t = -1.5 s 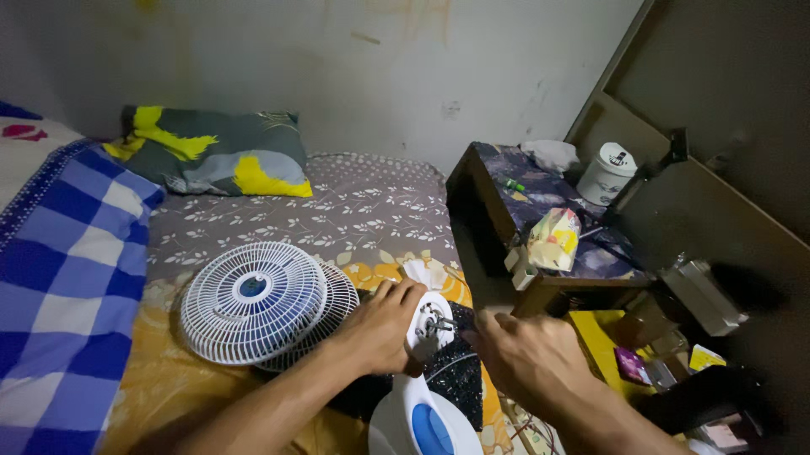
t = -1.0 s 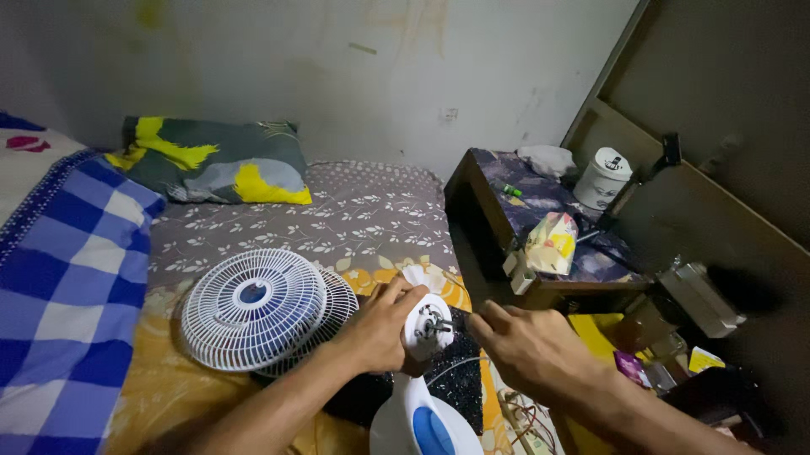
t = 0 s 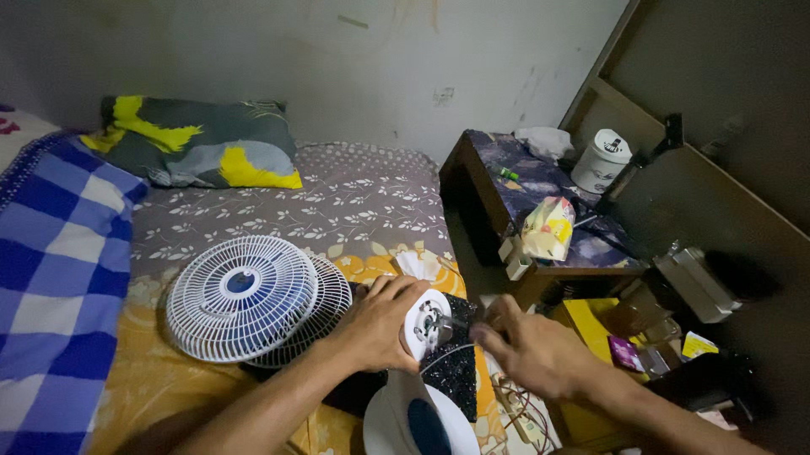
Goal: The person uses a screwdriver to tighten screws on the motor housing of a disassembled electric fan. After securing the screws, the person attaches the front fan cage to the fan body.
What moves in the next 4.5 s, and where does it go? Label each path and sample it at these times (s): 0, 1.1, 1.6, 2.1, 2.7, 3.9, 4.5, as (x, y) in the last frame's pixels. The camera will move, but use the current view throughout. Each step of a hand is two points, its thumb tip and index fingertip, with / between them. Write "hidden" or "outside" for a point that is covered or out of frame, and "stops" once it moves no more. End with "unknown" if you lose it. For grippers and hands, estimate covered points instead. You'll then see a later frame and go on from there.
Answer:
left hand: (418, 373)/(426, 282) (416, 374)/(425, 288) (415, 374)/(425, 290) (415, 373)/(425, 287) (417, 369)/(427, 283) (405, 376)/(443, 288) (406, 374)/(442, 284)
right hand: (477, 332)/(500, 307) (485, 342)/(475, 344) (478, 327)/(483, 347) (476, 323)/(498, 353) (482, 317)/(493, 343) (476, 311)/(491, 346) (478, 330)/(487, 340)

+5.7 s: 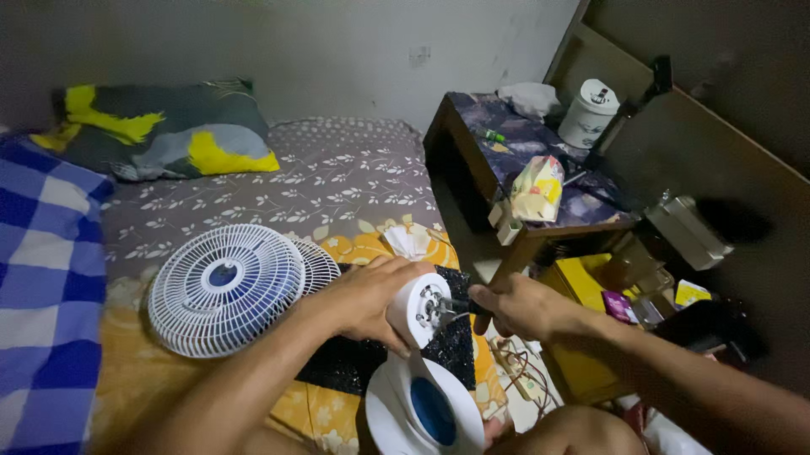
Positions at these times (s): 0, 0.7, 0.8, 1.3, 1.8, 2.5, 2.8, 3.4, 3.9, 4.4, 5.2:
black-handled screwdriver: (467, 306) (472, 306) (471, 309) (479, 315) (467, 311) (472, 315) (457, 317) (460, 310) (455, 315) stops
right hand: (471, 294)/(491, 323) (478, 311)/(493, 295) (497, 329)/(485, 292) (480, 324)/(487, 307) (470, 310)/(478, 321) (477, 319)/(489, 310) (476, 330)/(474, 313) (491, 334)/(470, 294) (455, 319)/(469, 318) (470, 326)/(475, 319) (462, 318)/(471, 326)

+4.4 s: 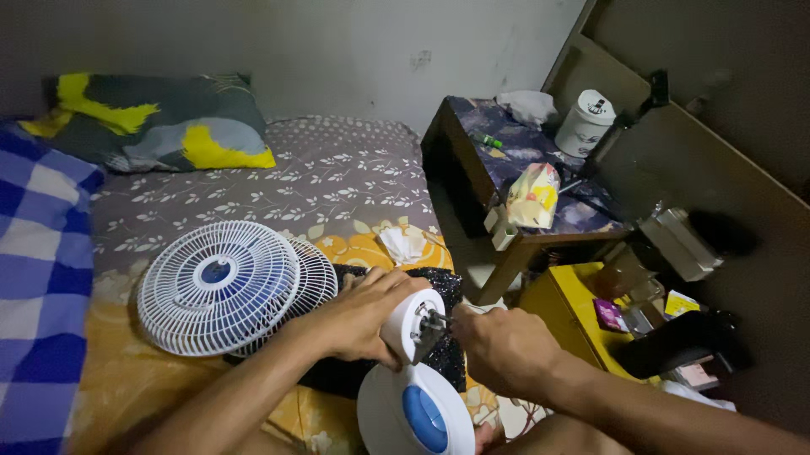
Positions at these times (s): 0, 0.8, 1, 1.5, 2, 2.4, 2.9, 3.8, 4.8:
black-handled screwdriver: (449, 322) (447, 327) (451, 326) (459, 340) (458, 345) (459, 346) (453, 340) stops
right hand: (464, 337)/(469, 330) (456, 328)/(466, 337) (452, 331)/(460, 337) (466, 361)/(459, 321) (460, 362)/(462, 337) (460, 362)/(460, 338) (469, 370)/(454, 334) (455, 353)/(469, 331) (479, 363)/(473, 335)

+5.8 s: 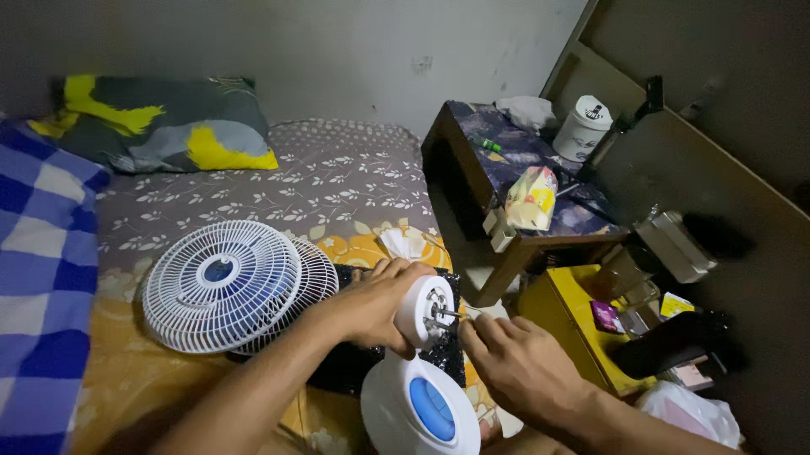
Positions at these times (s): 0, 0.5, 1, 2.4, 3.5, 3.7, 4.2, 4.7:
right hand: (479, 359)/(475, 331) (470, 358)/(472, 325) (463, 339)/(471, 321) (477, 349)/(473, 323) (453, 328)/(471, 344) (473, 345)/(464, 313) (455, 323)/(467, 351) (460, 332)/(471, 325)

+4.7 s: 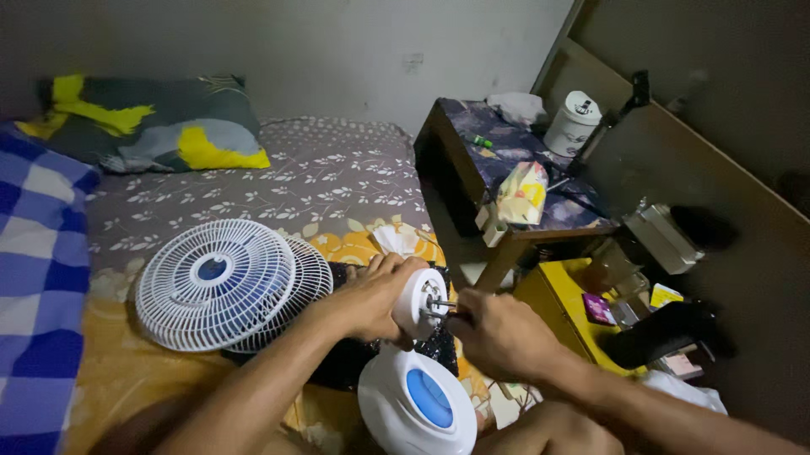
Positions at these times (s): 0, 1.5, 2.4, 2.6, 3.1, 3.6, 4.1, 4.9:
white and blue fan body: (406, 355) (405, 360) (405, 360) (405, 360) (405, 356) (400, 350) (387, 327) (383, 318)
black-handled screwdriver: (449, 317) (439, 327) (436, 329) (437, 328) (475, 306) (441, 278) (457, 255) (449, 312)
left hand: (401, 349)/(422, 265) (398, 359)/(424, 273) (399, 359)/(424, 272) (400, 361)/(424, 275) (398, 353)/(427, 269) (398, 341)/(372, 242) (393, 292)/(386, 217) (354, 248)/(372, 196)
right hand: (455, 326)/(466, 319) (439, 334)/(458, 343) (437, 329)/(461, 350) (436, 331)/(464, 355) (461, 308)/(470, 328) (432, 288)/(422, 290) (436, 260)/(433, 263) (452, 307)/(447, 313)

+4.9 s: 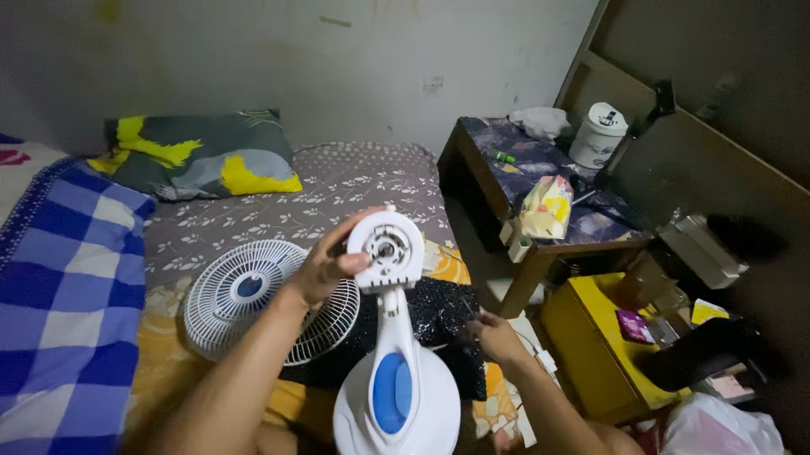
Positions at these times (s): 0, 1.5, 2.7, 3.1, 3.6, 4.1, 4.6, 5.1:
white and blue fan body: (394, 331) (396, 311) (394, 334) (389, 316) (399, 316) (399, 324) (393, 325) (390, 322)
black-handled screwdriver: (466, 326) (435, 320) hidden hidden hidden hidden hidden hidden
white round fan cage: (251, 289) (253, 294) (350, 211) (394, 245) (415, 249) (412, 260) (404, 262) (394, 249)
left hand: (363, 263)/(382, 213) (309, 265)/(262, 248) (187, 235)/(266, 207) (309, 249)/(337, 238) (339, 266)/(326, 227) (333, 281)/(322, 240) (329, 285)/(316, 250) (318, 260)/(308, 221)
right hand: (469, 322)/(464, 327) (419, 245)/(414, 228) (423, 250)/(406, 232) (448, 232)/(420, 221) (476, 235)/(437, 226) (486, 236)/(437, 230) (499, 236)/(441, 234) (464, 226)/(468, 198)

